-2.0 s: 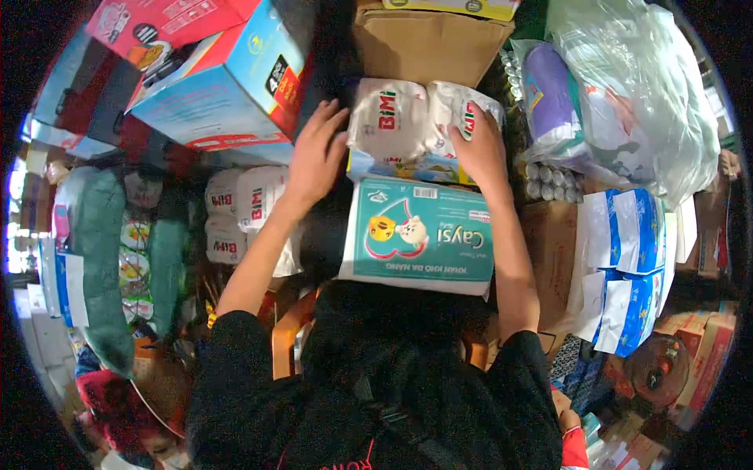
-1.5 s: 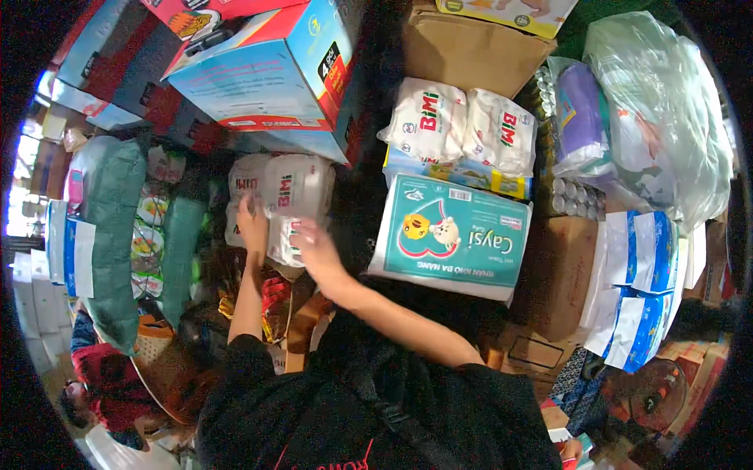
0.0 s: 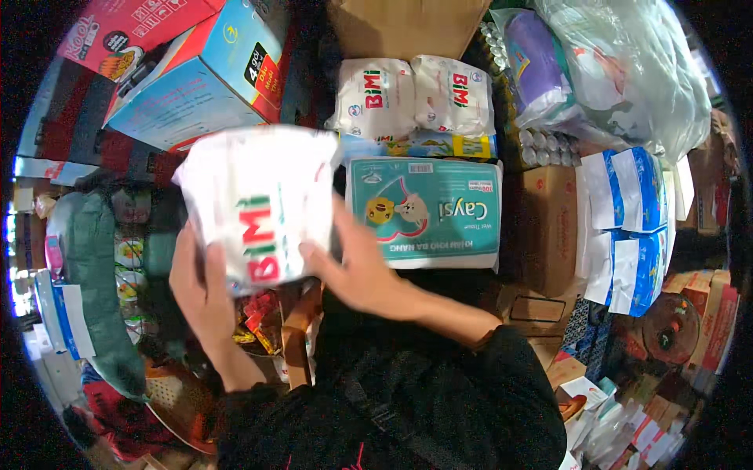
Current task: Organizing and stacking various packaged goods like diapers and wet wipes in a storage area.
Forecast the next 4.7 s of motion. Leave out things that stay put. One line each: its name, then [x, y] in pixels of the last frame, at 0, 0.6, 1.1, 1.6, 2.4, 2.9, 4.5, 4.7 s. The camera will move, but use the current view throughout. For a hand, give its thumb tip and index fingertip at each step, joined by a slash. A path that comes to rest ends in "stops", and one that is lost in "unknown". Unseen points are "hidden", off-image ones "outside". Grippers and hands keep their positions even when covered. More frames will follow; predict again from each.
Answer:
white BiMi pack: [259, 208] [376, 85] stops
white BiMi pack: [258, 236] [258, 236] [258, 236] [258, 236] [272, 242] [273, 248] [467, 81] [458, 82]
left hand: [212, 240]/[201, 210] [349, 88]/[331, 67] [378, 90]/[380, 61] [247, 192]/[245, 177] [254, 247]/[245, 243] [255, 246]/[248, 240] [446, 85]/[449, 59] [439, 93]/[440, 68]
right hand: [304, 242]/[317, 183] [400, 87]/[425, 64] [390, 94]/[408, 64] [318, 215]/[324, 155] [277, 235]/[280, 232] [277, 236]/[286, 228] [489, 84]/[499, 64] [476, 94]/[487, 77]

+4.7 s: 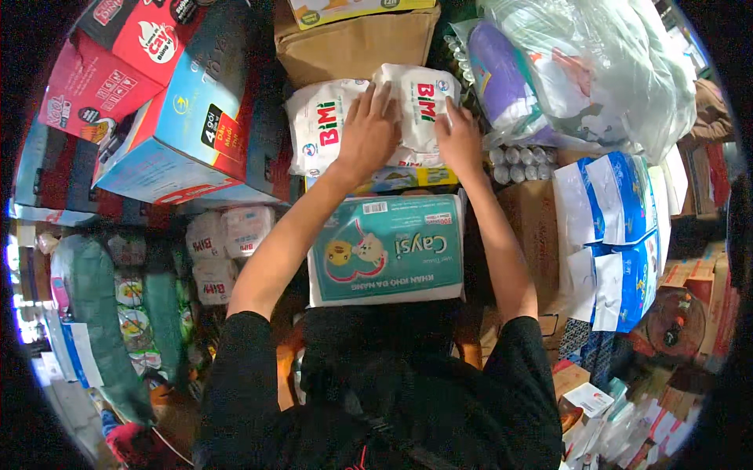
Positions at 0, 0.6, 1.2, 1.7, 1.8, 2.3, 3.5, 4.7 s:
white BiMi pack: [248, 230] [248, 230] [248, 230] [251, 232] [250, 234] [256, 259] [331, 108] [325, 114]
left hand: [397, 124]/[396, 98] [331, 158]/[339, 135] [224, 253]/[222, 244] [244, 254]/[237, 245] [243, 255]/[235, 246] [236, 265]/[234, 263] [303, 123]/[282, 104] [204, 270]/[191, 262]
right hand: [438, 118]/[448, 99] [397, 153]/[405, 123] [252, 278]/[257, 272] [264, 260]/[277, 236] [264, 258]/[276, 237] [266, 260]/[276, 251] [360, 103]/[376, 82] [238, 323]/[235, 301]

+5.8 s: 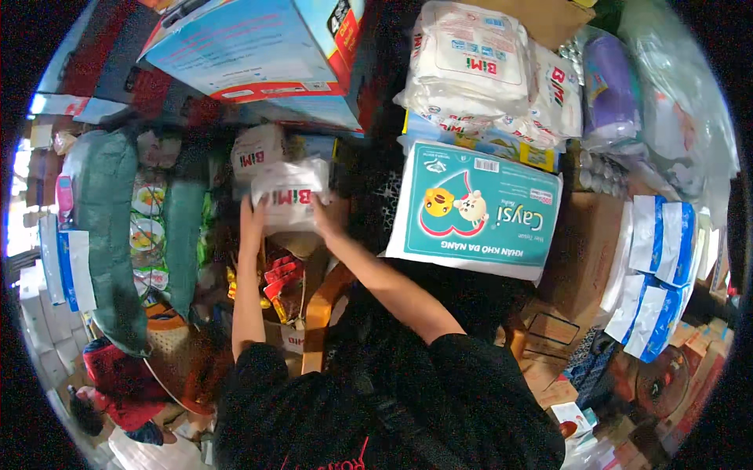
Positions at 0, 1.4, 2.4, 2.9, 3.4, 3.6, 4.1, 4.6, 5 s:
white BiMi pack: [289, 196] [553, 77] [548, 84] [559, 85] stops
white BiMi pack: [256, 150] [256, 150] [256, 150] [256, 150] [256, 150] [256, 150] [261, 156] [290, 178] [297, 191]
left hand: [264, 197]/[249, 193] [527, 64]/[498, 31] [497, 69]/[488, 32] [499, 48]/[491, 9] [276, 149]/[281, 129] [236, 162]/[232, 151] [242, 158]/[240, 155] [264, 180]/[263, 177] [266, 182]/[271, 182]
right hand: [308, 194]/[320, 195] [565, 71]/[594, 67] [505, 66]/[521, 45] [524, 45]/[539, 29] [294, 174]/[296, 139] [281, 207]/[283, 180] [317, 201]/[326, 179] [308, 194]/[328, 171] [306, 193]/[329, 170]

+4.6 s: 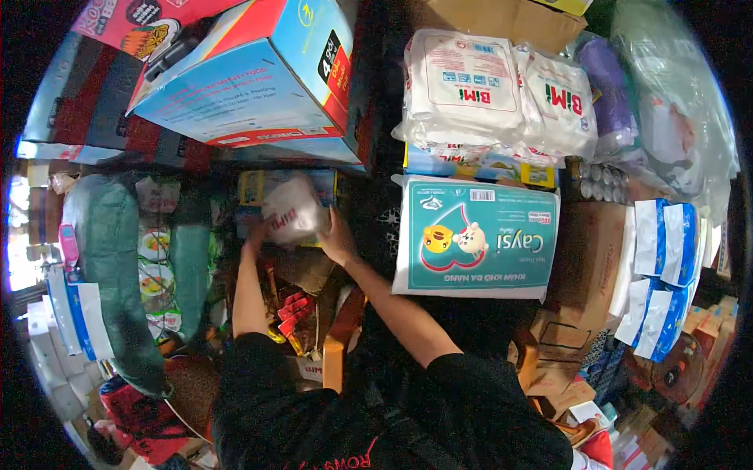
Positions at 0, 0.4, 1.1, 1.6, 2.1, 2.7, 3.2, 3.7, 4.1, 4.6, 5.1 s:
white BiMi pack: [293, 211] [302, 225] [418, 156] [471, 44] [470, 52] [463, 64] [474, 60] stops
left hand: [267, 214]/[266, 211] [270, 218]/[274, 216] [332, 184]/[332, 152] [450, 51]/[413, 9] [442, 59]/[415, 25] [456, 61]/[447, 34] unknown
right hand: [313, 228]/[331, 203] [311, 228]/[332, 202] [477, 167]/[507, 121] [492, 57]/[516, 30] [486, 64]/[502, 37] [468, 65]/[476, 41] [503, 74]/[514, 42] [533, 242]/[552, 215] [631, 429]/[643, 416] unknown

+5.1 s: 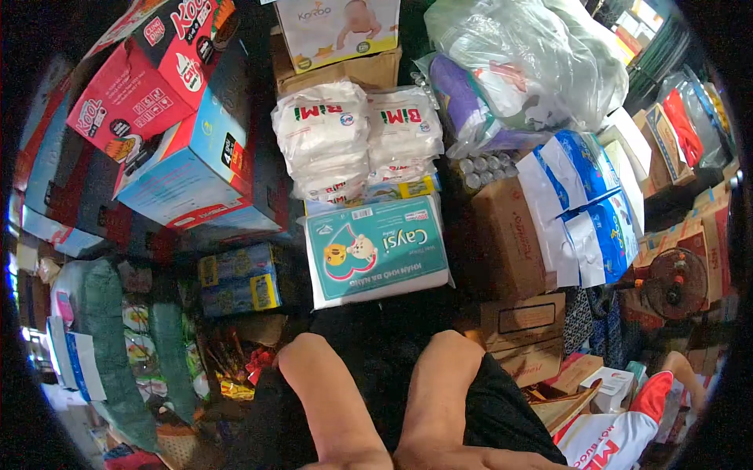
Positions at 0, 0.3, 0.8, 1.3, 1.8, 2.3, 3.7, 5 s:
blue Karoo pack: [598, 241] [598, 241] [598, 241] [598, 241] [598, 241] [598, 241] [604, 277] [269, 333]
right hand: outside outside [416, 435]/[420, 443] [448, 293]/[448, 290] [437, 319]/[441, 305] [632, 286]/[631, 285] [606, 336]/[600, 317] [283, 349]/[282, 308]

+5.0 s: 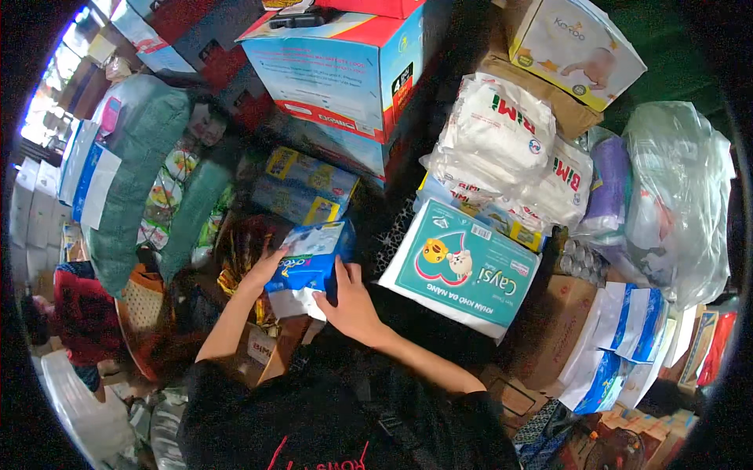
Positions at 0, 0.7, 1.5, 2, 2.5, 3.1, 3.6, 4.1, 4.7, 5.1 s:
blue Karoo pack: [308, 264] [317, 203] [295, 185] [283, 175] [310, 190] stops
blue Karoo pack: [635, 322] [635, 322] [635, 322] [635, 322] [635, 322] [635, 322] [640, 332] [616, 359] [601, 343] [529, 286]
left hand: [286, 246]/[279, 247] [300, 205]/[295, 195] [308, 213]/[307, 185] [298, 193]/[292, 168] [347, 205]/[353, 201] [498, 355]/[509, 358] [515, 360]/[521, 361] [551, 340]/[565, 323] [548, 359]/[564, 300] [451, 326]/[451, 258]
right hand: [316, 294]/[341, 256] [309, 239]/[324, 226] [312, 241]/[317, 237] [309, 245]/[313, 237] [323, 308]/[318, 292] [634, 354]/[618, 364] [627, 361]/[619, 367] [585, 404]/[588, 401] [571, 429]/[597, 410] [512, 367]/[570, 316]

